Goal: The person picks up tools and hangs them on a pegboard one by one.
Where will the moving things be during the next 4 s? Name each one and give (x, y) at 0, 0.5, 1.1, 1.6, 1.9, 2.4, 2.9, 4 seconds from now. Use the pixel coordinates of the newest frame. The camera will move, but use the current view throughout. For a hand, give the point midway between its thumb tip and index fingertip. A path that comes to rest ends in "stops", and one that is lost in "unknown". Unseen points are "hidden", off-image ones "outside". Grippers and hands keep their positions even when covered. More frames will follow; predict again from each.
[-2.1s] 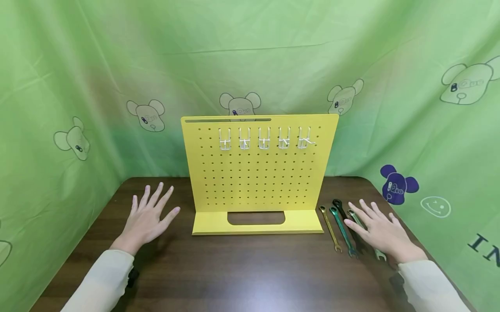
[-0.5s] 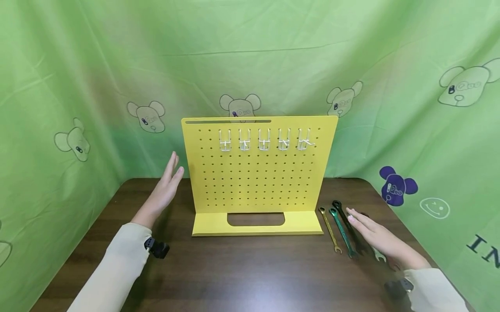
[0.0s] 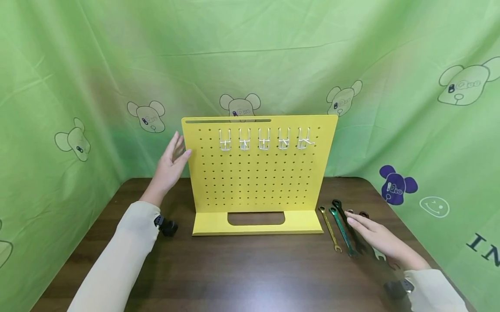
left hand: (197, 139) (199, 121) stops
right hand: (360, 217) (358, 222) (350, 227) (343, 226) stops

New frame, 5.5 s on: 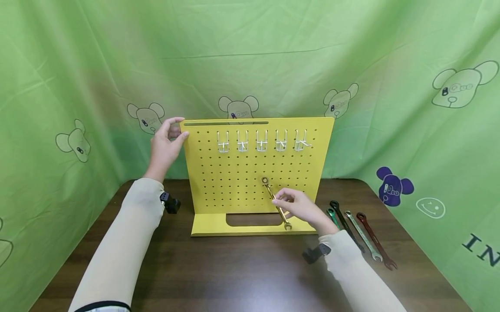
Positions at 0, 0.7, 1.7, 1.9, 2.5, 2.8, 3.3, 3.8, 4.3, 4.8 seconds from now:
gold wrench: (277, 204) (241, 186) (230, 174) (228, 172) (227, 169) (225, 168) stops
right hand: (286, 202) (252, 185) (241, 173) (240, 172) (238, 169) (238, 168) (243, 172) (254, 177) (278, 186) (308, 197)

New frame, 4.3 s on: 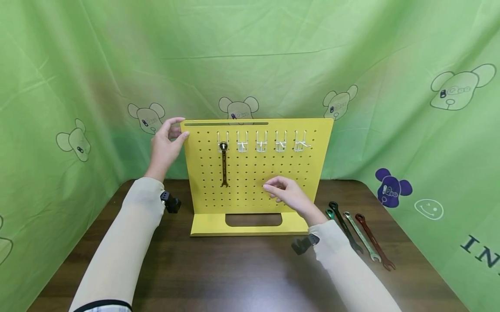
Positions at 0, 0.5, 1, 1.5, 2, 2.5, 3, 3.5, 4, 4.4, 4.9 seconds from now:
teal green wrench: (334, 220) (334, 220) (334, 220) (334, 220) (334, 220) (339, 232) (339, 232) (341, 231) (341, 233) (342, 233) (342, 226)
right hand: (277, 186) (307, 197) (334, 209) (348, 222) (350, 227) (348, 229) (350, 230) (351, 230) (350, 230) (350, 229) (350, 223)

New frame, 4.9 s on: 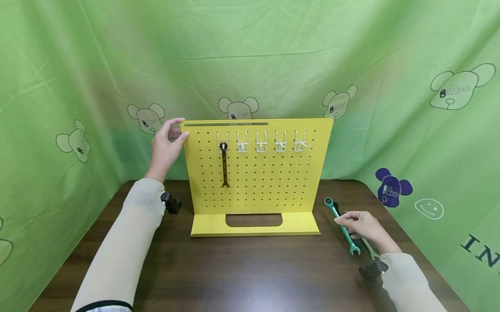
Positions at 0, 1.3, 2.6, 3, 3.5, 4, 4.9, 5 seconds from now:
teal green wrench: (342, 226) (305, 210) (257, 180) (254, 176) (249, 175) (244, 170) stops
right hand: (350, 222) (314, 205) (267, 177) (264, 173) (260, 172) (256, 168) (263, 170) (264, 171)

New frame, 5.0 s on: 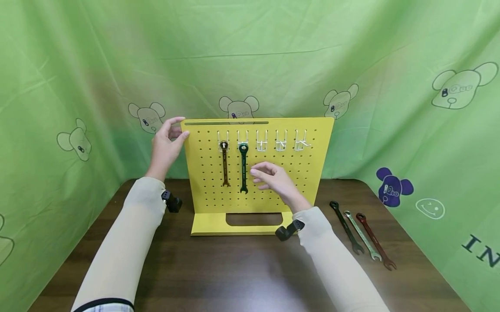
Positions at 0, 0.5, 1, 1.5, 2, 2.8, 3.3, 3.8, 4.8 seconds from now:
right hand: (264, 170) (275, 178) (297, 191) (330, 200) (352, 213) (359, 220) (356, 221) stops

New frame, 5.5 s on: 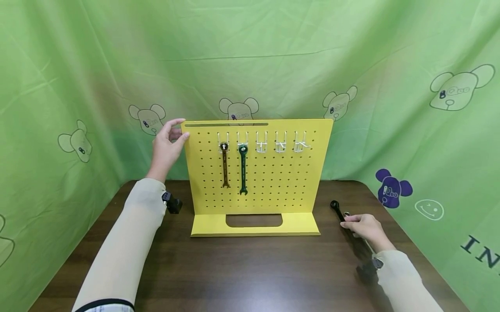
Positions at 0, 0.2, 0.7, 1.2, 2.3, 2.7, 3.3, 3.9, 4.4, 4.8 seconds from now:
black wrench: (349, 228) (349, 228) (344, 221) (336, 214) (284, 189) (274, 182) (269, 178) (265, 173) (263, 171) (259, 170)
right hand: (356, 222) (356, 221) (353, 214) (344, 207) (295, 186) (284, 179) (280, 174) stops

